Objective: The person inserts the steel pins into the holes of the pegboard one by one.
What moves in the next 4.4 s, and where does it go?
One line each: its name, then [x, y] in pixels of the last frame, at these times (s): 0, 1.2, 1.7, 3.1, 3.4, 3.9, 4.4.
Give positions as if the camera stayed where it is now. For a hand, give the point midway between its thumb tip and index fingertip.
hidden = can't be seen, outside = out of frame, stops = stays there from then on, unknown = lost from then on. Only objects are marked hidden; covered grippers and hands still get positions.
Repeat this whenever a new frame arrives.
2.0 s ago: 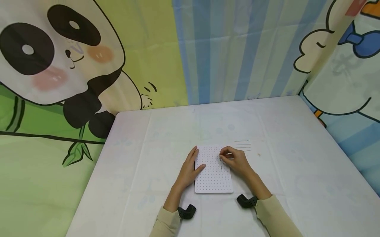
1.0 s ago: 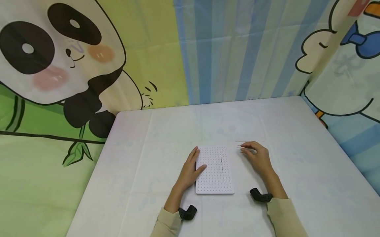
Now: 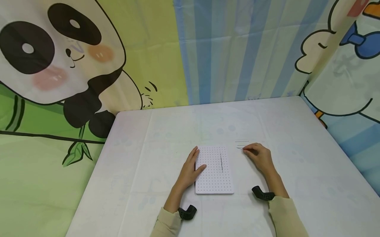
thin steel pin: [244, 151] [242, 150] [241, 145] [221, 155] stops
right hand: [243, 151] [242, 150] [241, 146] [221, 153] [220, 154] [220, 155] [236, 145]

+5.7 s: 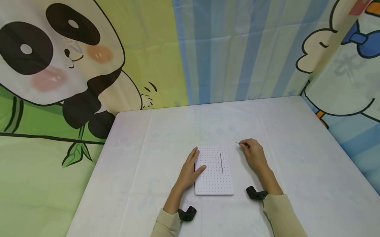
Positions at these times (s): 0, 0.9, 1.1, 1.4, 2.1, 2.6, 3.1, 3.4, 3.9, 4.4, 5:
thin steel pin: [240, 144] [224, 151] [221, 153] stops
right hand: [240, 145] [225, 148] [222, 150] [221, 151] [219, 153] [220, 153] [232, 144] [241, 140] [242, 144] stops

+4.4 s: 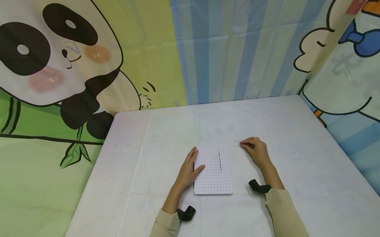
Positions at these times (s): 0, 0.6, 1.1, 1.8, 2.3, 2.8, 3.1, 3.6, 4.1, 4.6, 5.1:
thin steel pin: [243, 145] [242, 145] [242, 145] [237, 141] [229, 144] [220, 149] stops
right hand: [240, 145] [241, 146] [241, 146] [236, 142] [227, 142] [220, 147] [219, 148] [217, 150] [220, 148] [236, 137] [238, 139]

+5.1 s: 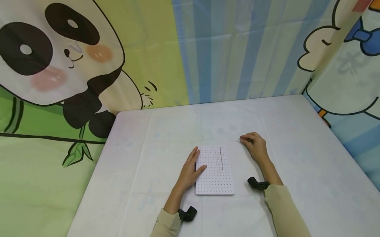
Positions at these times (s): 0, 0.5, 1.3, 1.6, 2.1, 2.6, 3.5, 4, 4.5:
thin steel pin: [242, 141] [241, 141] [241, 139] [242, 136] [233, 138] [222, 147] [221, 149] [221, 150] hidden
right hand: [240, 139] [241, 142] [241, 139] [241, 134] [232, 134] [222, 144] [218, 148] [219, 148] unknown

